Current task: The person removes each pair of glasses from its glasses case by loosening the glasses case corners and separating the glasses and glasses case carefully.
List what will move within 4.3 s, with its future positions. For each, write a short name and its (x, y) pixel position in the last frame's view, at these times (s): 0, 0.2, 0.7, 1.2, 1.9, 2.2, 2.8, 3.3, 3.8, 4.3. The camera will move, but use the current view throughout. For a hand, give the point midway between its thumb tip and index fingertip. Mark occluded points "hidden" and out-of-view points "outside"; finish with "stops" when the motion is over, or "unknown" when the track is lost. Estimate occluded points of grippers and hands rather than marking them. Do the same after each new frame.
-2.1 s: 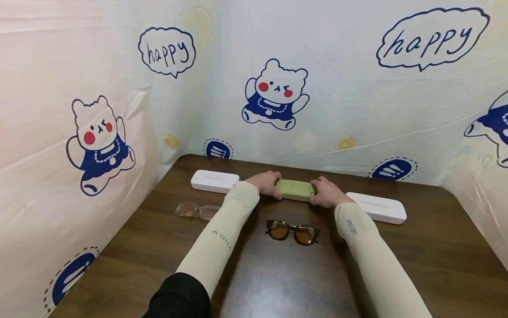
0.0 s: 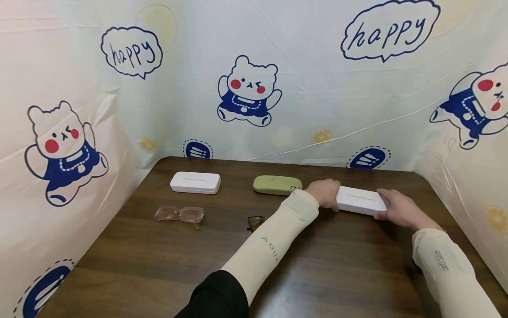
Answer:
white glasses case: (360, 201) (366, 204) (346, 244) (288, 280) (253, 284) (252, 282) (253, 281) (254, 283) (254, 276) (252, 271)
left hand: (330, 200) (334, 203) (311, 242) (255, 282) (220, 288) (222, 286) (222, 287) (221, 284) stops
right hand: (369, 204) (375, 209) (356, 248) (300, 284) (270, 292) (269, 294) (266, 281) (270, 267) (254, 267) (255, 276)

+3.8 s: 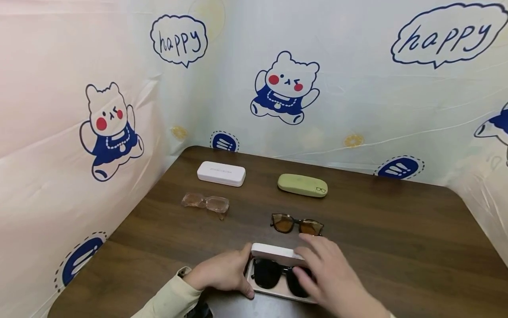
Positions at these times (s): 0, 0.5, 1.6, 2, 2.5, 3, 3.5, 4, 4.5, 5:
black sunglasses: (282, 276) (277, 274) (286, 278) (312, 285) (359, 278) (397, 254) (400, 249) (399, 249) (399, 249) (413, 253)
right hand: (286, 264) (281, 272) (288, 276) (312, 285) (361, 280) (396, 257) (398, 252) (395, 249) (397, 248) (342, 247)

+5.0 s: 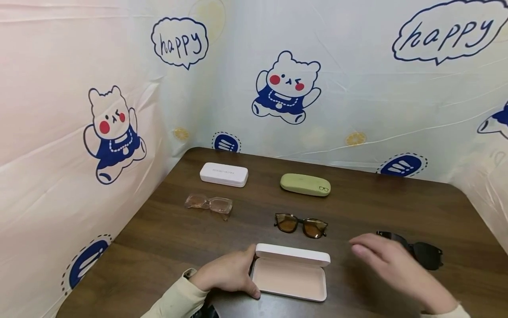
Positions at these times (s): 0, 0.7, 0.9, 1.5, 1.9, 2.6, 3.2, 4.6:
white glasses case: (291, 272) (289, 275) (290, 275) (289, 277) (290, 279) (311, 271) (356, 234) (403, 196)
left hand: (254, 273) (250, 279) (251, 279) (255, 282) (266, 278) (284, 270) (325, 231) (381, 195)
right hand: (346, 245) (294, 259) (292, 273) (287, 289) (288, 289) (310, 282) (363, 236) (411, 197)

